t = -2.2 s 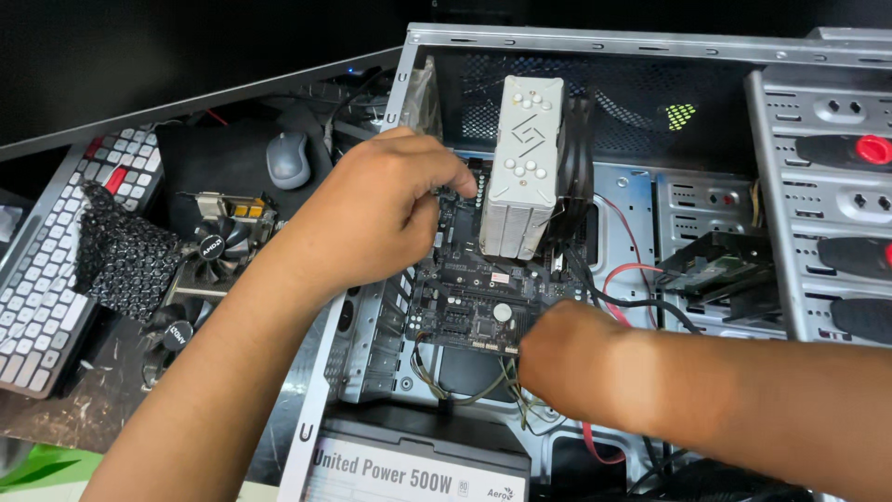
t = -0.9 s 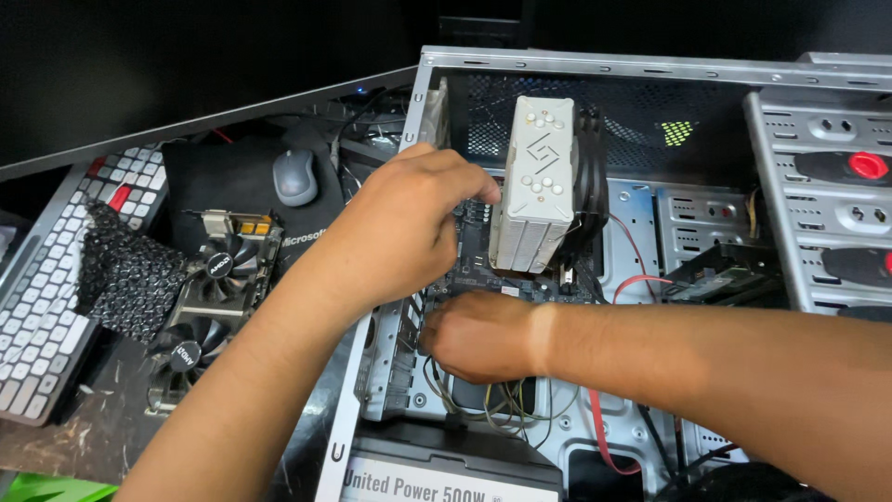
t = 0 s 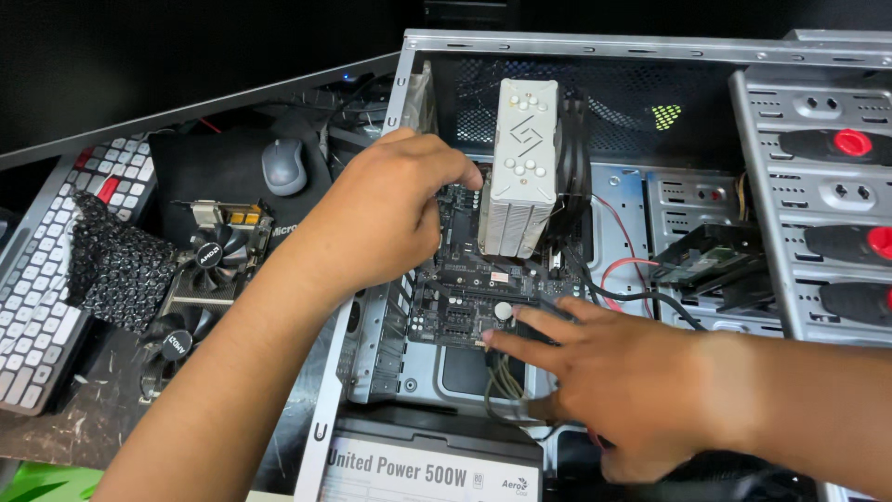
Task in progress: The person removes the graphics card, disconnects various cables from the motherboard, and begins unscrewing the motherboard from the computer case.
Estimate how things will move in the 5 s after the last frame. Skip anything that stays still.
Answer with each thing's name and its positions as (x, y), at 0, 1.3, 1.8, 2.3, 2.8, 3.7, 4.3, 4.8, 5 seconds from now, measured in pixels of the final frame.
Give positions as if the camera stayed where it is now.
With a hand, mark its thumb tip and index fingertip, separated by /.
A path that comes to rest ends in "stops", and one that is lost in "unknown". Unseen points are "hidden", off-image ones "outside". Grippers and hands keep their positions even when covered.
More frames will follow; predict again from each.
bundle of thin multicoloured wires: (505, 383) (533, 410) (532, 394) stops
black fan cable with connector: (585, 279) (585, 279) (585, 279) (585, 279) (585, 279) (585, 279) (585, 279) (640, 342) (652, 297)
flat black power cable: (661, 297) (661, 297) (661, 297) (661, 297) (683, 356) (620, 379) (715, 351) (725, 332) (747, 330)
left hand: (413, 205)/(475, 194) (429, 203)/(480, 192) (468, 167)/(510, 151) (457, 173)/(503, 162) (460, 172)/(506, 162) (469, 173)/(511, 164) stops
right hand: (610, 460)/(527, 427) (605, 433)/(503, 387) (683, 240)/(686, 249) (657, 273)/(658, 276) (726, 310)/(709, 328) (642, 404)/(671, 391) (644, 271)/(673, 268) (628, 232)/(628, 236) (644, 191)/(632, 199)

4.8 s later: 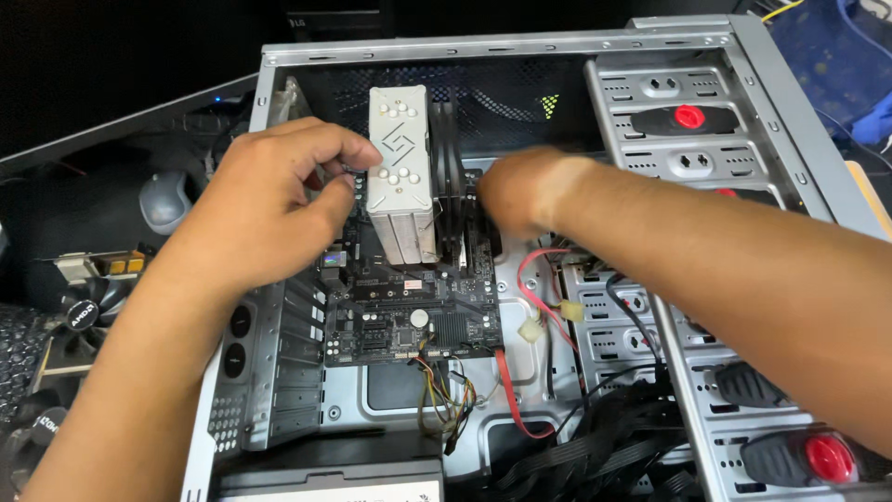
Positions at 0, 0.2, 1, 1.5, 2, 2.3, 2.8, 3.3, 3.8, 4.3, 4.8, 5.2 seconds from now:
black fan cable with connector: (549, 328) (552, 282) (516, 277) (499, 184) (502, 201) (498, 169) (451, 103) (458, 144) (474, 165) (472, 155) (473, 150) (472, 145)
flat black power cable: (623, 304) (639, 299) (603, 319) (586, 303) (590, 295) (540, 210) (517, 290) (558, 319) (597, 331) (599, 332) (598, 344) (604, 358)
left hand: (338, 195)/(378, 177) (341, 196)/(378, 177) (341, 193)/(379, 177) (338, 195)/(376, 179) (464, 337)/(498, 324) (583, 334)/(585, 321) (462, 190)/(478, 181) (495, 298)/(491, 265) (527, 279)/(512, 290) (538, 273)/(524, 284) (533, 269)/(523, 281) (526, 313)/(525, 269)
right hand: (524, 224)/(527, 227) (530, 183)/(524, 192) (490, 275)/(484, 232) (525, 210)/(498, 148) (512, 181)/(474, 84) (472, 104)/(452, 53) (536, 287)/(501, 214) (535, 296)/(513, 286) (562, 279)/(537, 286) (562, 287)/(547, 297) (571, 295)/(567, 313) (588, 321)/(562, 314)

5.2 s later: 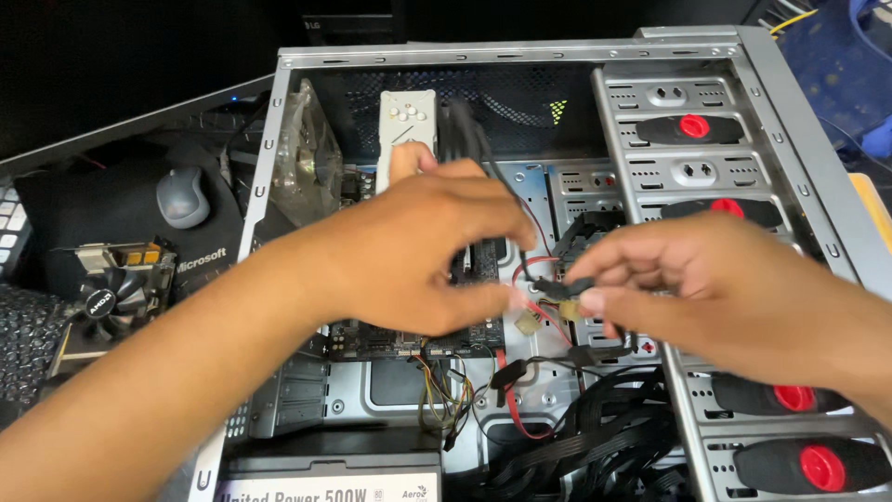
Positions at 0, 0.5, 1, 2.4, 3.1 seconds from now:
black fan cable with connector: (471, 139) (476, 129) (514, 143) (561, 248) (423, 175)
flat black power cable: (599, 351) (595, 337) (581, 331) (595, 362) (526, 339)
left hand: (523, 304)/(524, 262) (560, 301)/(559, 279) (545, 292)/(537, 286) (544, 271)/(536, 261) (341, 177)/(348, 152)
right hand: (584, 315)/(560, 308) (593, 301)/(569, 278) (586, 308)/(590, 289) (606, 373)/(617, 359) (536, 353)/(542, 336)

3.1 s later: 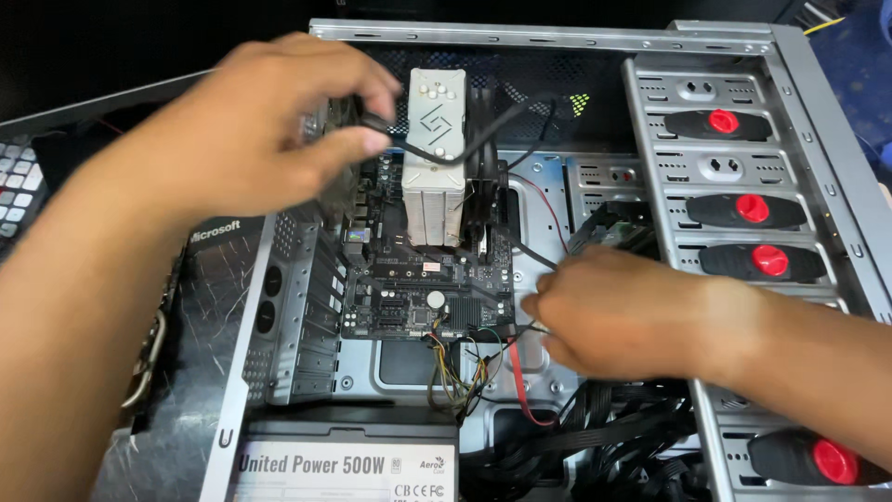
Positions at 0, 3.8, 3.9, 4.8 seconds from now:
black fan cable with connector: (453, 159) (403, 116) stops
flat black power cable: (544, 330) hidden hidden (608, 325)
silver precision screwdriver: hidden outside outside (530, 219)
right hand: (554, 345)/(559, 328) outside outside (513, 254)/(505, 274)

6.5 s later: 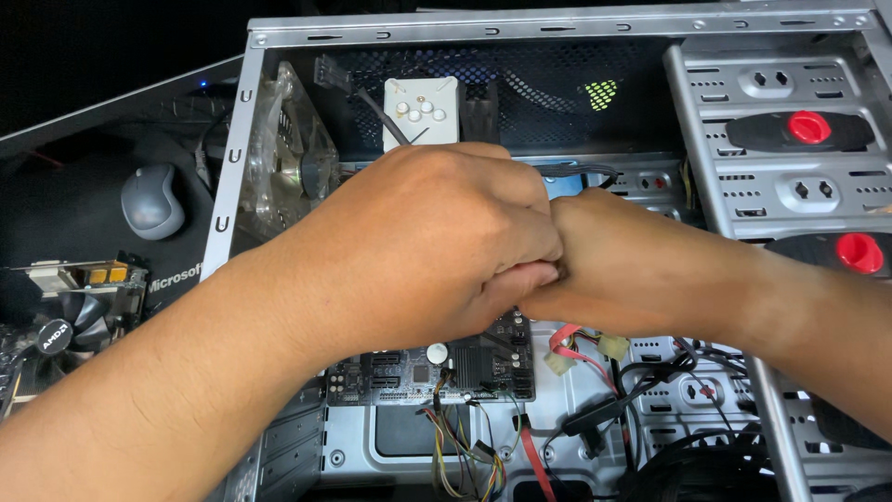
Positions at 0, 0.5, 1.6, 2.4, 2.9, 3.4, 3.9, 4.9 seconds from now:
left hand: (545, 273)/(513, 274) (541, 275)/(517, 284) (379, 258)/(397, 222) (496, 313)/(498, 316) (524, 306)/(500, 277) (539, 277)/(532, 268) (532, 286)/(530, 284) (540, 302)/(523, 299)
right hand: (532, 293)/(580, 294) (517, 313)/(573, 307) (553, 283)/(559, 306) (536, 275)/(551, 299) (526, 284)/(517, 264) (509, 306)/(529, 295) (529, 299)/(545, 302) (515, 317)/(515, 312)

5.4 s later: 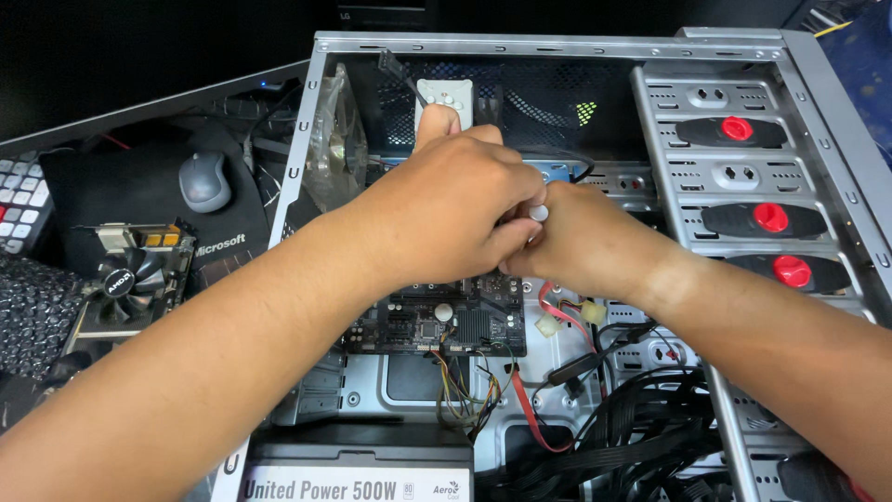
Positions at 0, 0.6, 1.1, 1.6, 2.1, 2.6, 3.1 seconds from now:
silver precision screwdriver: (537, 213) (635, 178) (739, 165) (699, 197) (730, 214) (735, 200) (753, 192)
left hand: (533, 234)/(512, 233) (502, 264)/(505, 241) (547, 250)/(537, 251) (572, 269)/(580, 253) (582, 289)/(589, 268) (587, 272)/(587, 249) (583, 256)/(596, 235)
right hand: (507, 270)/(512, 262) (570, 232)/(586, 230) (668, 210)/(686, 184) (633, 259)/(650, 224) (662, 247)/(696, 266) (675, 236)/(710, 243) (702, 229)/(742, 221)

